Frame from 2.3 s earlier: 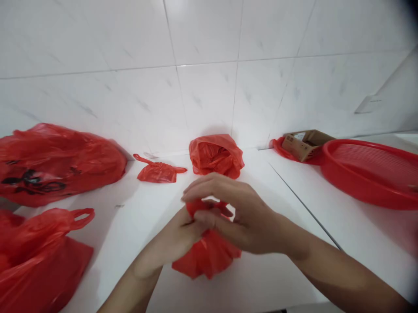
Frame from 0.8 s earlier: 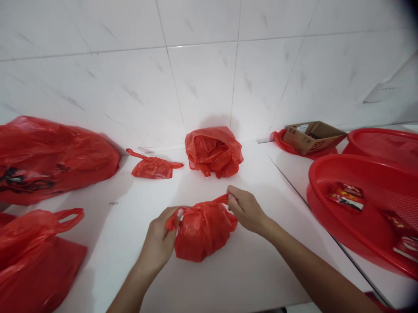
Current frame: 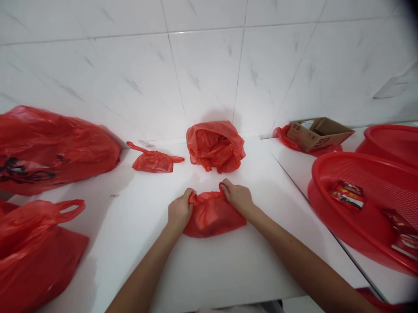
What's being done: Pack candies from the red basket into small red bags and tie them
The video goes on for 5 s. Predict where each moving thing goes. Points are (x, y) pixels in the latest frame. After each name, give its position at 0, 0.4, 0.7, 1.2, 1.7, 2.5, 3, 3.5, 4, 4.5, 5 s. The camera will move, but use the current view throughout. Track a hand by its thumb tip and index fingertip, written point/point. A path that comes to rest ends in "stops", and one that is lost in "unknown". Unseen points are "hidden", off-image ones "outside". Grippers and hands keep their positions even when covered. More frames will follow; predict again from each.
small red plastic bag: (213, 215) (212, 206) (212, 207) (214, 209) (214, 205) (205, 205) (193, 207) (154, 172) (150, 172) stops
small red plastic bag: hidden hidden hidden hidden hidden hidden hidden hidden (220, 154) (241, 156) (231, 187)
left hand: (190, 197)/(194, 196) (195, 190)/(195, 190) (193, 187)/(194, 188) (207, 190)/(209, 191) (200, 187)/(202, 183) (176, 189)/(176, 189) (192, 194)/(194, 194) (147, 163)/(151, 155) (216, 186)/(219, 171) (220, 178)/(220, 167) (214, 189)/(221, 183)
right hand: (223, 185)/(223, 187) (223, 182)/(225, 184) (223, 181)/(226, 180) (216, 190)/(220, 189) (218, 188)/(225, 188) (236, 184)/(246, 192) (241, 182)/(243, 185) (240, 184)/(241, 186) (226, 161)/(223, 149) (265, 159)/(257, 163) (250, 194)/(248, 196)

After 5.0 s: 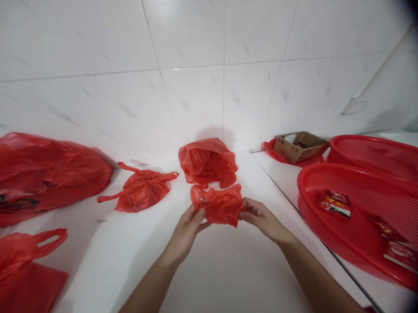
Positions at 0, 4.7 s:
small red plastic bag: (220, 205) (240, 277)
red and yellow candy packets: (335, 203) (273, 177)
left hand: (204, 209)/(211, 201) (191, 268)/(188, 242)
right hand: (239, 212)/(238, 214) (274, 187)/(263, 179)

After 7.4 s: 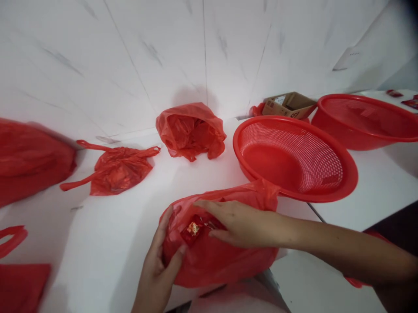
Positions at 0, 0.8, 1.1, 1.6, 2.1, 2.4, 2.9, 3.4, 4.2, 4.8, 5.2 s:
small red plastic bag: (219, 243) (214, 235) (212, 235) (189, 273) (179, 263) (186, 235) (186, 223) (199, 222) (200, 200) (201, 184) (201, 184)
red and yellow candy packets: (199, 227) (227, 215) (227, 215) hidden hidden hidden hidden hidden hidden hidden hidden
left hand: (185, 241)/(170, 210) (169, 227)/(154, 209) (169, 248)/(170, 247) (32, 223)/(53, 205) (186, 196)/(181, 209) (172, 174)/(181, 199) (184, 207)/(198, 210) (183, 190)/(193, 179) (186, 189)/(191, 186) (178, 179)/(182, 174) (179, 178)/(182, 174)
right hand: (211, 231)/(194, 207) (272, 191)/(265, 176) (244, 228)/(242, 202) (297, 125)/(312, 102) (152, 212)/(98, 207) (193, 179)/(176, 172) (186, 174)/(172, 169) (190, 186)/(191, 194) (206, 183)/(205, 182) (215, 170)/(212, 168) (215, 169)/(212, 169)

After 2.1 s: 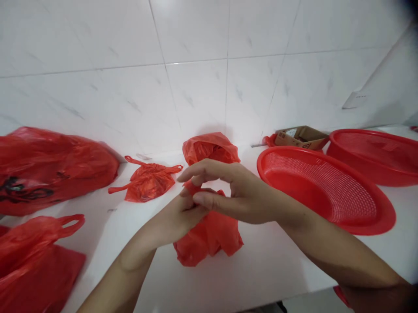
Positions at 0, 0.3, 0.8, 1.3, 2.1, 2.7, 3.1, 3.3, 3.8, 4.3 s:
small red plastic bag: (209, 235) (209, 228) (208, 222) (216, 226) (215, 215) (216, 202) (216, 203) (215, 203) (211, 206) (209, 205)
left hand: (212, 198)/(207, 208) (203, 183)/(205, 203) (206, 211)/(217, 214) (205, 199)/(214, 190) (204, 202)/(208, 201) (196, 194)/(200, 190) (197, 193)/(200, 190) (198, 192)/(199, 191) (189, 194)/(190, 198) (185, 191)/(184, 190)
right hand: (200, 196)/(182, 187) (216, 188)/(206, 181) (211, 185)/(201, 181) (211, 195)/(212, 203) (221, 200)/(220, 199) (229, 190)/(226, 188) (229, 189)/(227, 189) (229, 189)/(227, 190) (228, 187)/(237, 195) (229, 185)/(237, 193)

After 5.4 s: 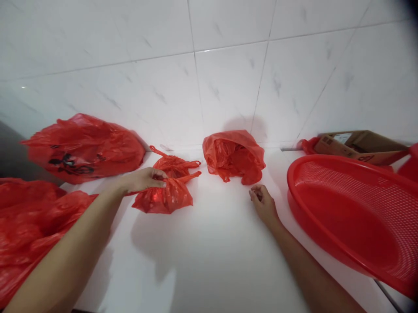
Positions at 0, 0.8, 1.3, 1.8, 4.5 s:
small red plastic bag: (165, 196) (167, 186) (165, 188) (166, 178) (159, 180)
red perforated plastic basket: (410, 163) (410, 163) (410, 163) (410, 163) (293, 192)
left hand: (168, 186)/(168, 186) (167, 174)/(169, 165) (166, 175)/(168, 170) (163, 167)/(173, 156) (225, 206)/(228, 201)
right hand: (251, 192)/(252, 191) (248, 193)/(249, 194) (248, 193)/(248, 195) (247, 194)/(247, 195) (333, 254)/(293, 237)

